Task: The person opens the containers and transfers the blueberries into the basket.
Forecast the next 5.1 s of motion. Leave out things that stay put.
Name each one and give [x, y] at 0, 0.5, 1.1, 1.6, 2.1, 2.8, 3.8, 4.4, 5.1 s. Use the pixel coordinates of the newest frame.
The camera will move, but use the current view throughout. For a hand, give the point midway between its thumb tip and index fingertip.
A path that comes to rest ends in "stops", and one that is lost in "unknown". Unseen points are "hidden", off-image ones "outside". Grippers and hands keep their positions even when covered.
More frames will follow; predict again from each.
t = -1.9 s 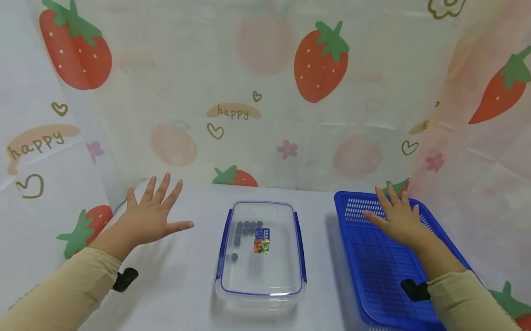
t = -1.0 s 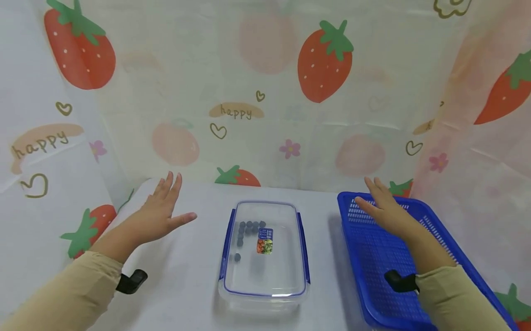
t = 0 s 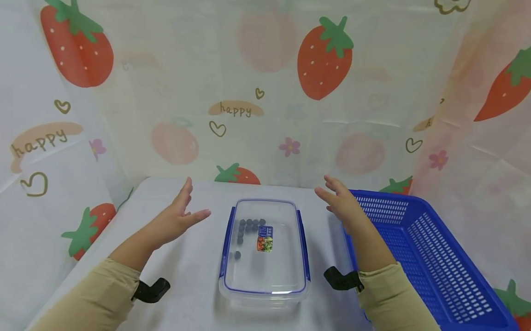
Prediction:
left hand: [201, 192] [211, 204] [221, 215] [227, 224] [230, 228] [232, 227] [232, 225] [229, 225] [226, 223]
right hand: [313, 181] [294, 197] [291, 214] [295, 225] [292, 229] [294, 230] [294, 227] stops

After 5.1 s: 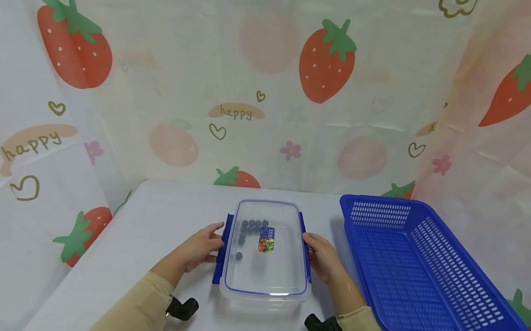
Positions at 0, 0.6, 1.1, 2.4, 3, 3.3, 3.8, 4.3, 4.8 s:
left hand: [225, 228] [231, 225] [235, 231] [236, 232] [237, 232] [237, 233] [239, 234] stops

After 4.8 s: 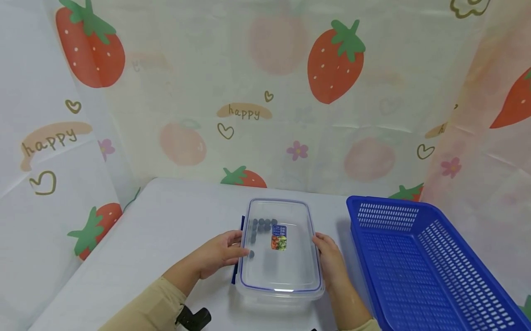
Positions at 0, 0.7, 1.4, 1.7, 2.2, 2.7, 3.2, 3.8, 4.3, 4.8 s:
clear lid with blue trim and label: [280, 244] [282, 242] [284, 239] [283, 236] [283, 234] [272, 222] [234, 207] [193, 217] [174, 232] [176, 245]
left hand: [247, 236] [250, 235] [251, 232] [249, 229] [249, 230] [237, 220] [200, 210] [163, 221] [147, 236] [149, 248]
right hand: [306, 230] [308, 230] [309, 226] [311, 223] [313, 220] [305, 212] [269, 208] [230, 220] [207, 238] [204, 251]

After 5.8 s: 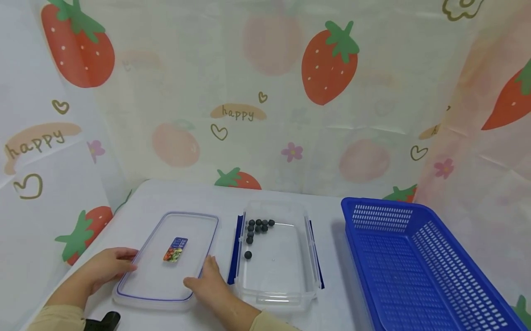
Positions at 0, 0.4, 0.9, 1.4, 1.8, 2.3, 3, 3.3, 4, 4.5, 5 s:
left hand: [146, 253] [145, 252] [143, 229] [154, 197] [175, 185] [210, 192] [249, 239] [257, 252] [254, 259] [252, 260] unknown

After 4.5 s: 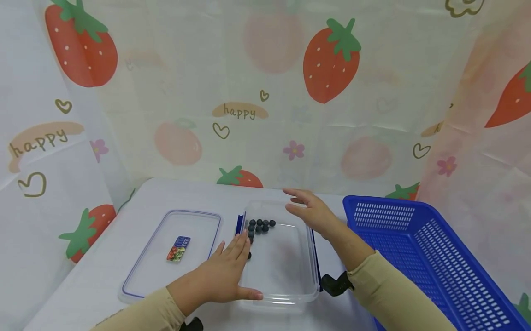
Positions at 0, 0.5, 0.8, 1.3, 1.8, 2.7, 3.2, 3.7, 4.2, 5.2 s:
blueberry: [249, 256] [249, 256] [249, 256] [249, 256] [249, 256] [248, 254] [248, 251] [249, 239] [255, 222] [337, 187]
right hand: [280, 196] [265, 195] [254, 198] [247, 208] [244, 229] [247, 248] [245, 245] [248, 235] [254, 220] [330, 187]

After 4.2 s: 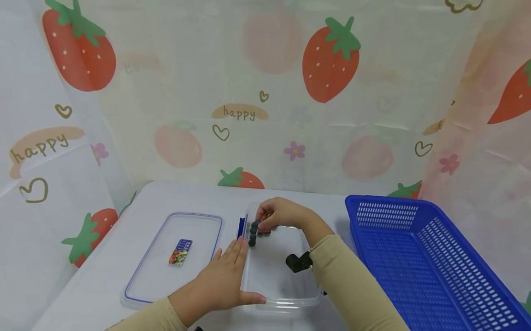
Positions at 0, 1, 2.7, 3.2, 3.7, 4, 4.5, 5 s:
blueberry: [256, 223] [339, 187] [402, 222] [387, 240] stops
right hand: [256, 221] [331, 187] [391, 220] [392, 223] [392, 217] [382, 206] [344, 191] [304, 191]

